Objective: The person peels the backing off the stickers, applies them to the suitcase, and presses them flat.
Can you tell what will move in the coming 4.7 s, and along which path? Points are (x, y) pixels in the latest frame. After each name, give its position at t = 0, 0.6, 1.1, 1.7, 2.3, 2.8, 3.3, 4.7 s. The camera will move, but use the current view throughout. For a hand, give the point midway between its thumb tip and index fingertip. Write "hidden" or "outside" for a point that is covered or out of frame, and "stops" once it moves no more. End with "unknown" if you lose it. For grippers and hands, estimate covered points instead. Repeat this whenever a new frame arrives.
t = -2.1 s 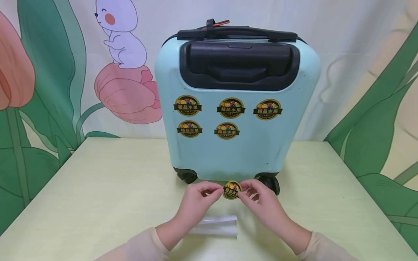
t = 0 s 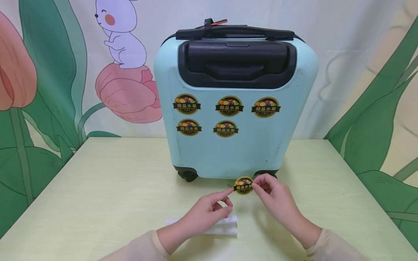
black and gold oval fruit sticker: (244, 186) (256, 164) (257, 153) (258, 145) (260, 136) (258, 133) stops
left hand: (232, 192) (230, 175) (230, 149) (238, 110) (241, 105) (242, 111) (243, 110) (244, 107)
right hand: (249, 180) (261, 165) (263, 156) (265, 148) (266, 140) (264, 138) (264, 136) (237, 152)

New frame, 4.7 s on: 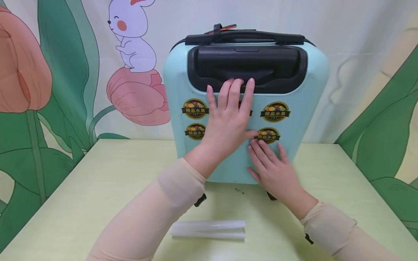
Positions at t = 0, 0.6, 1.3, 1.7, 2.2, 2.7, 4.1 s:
right hand: (245, 156) (255, 155) (252, 153) (255, 152) (259, 148) (258, 144) (260, 147)

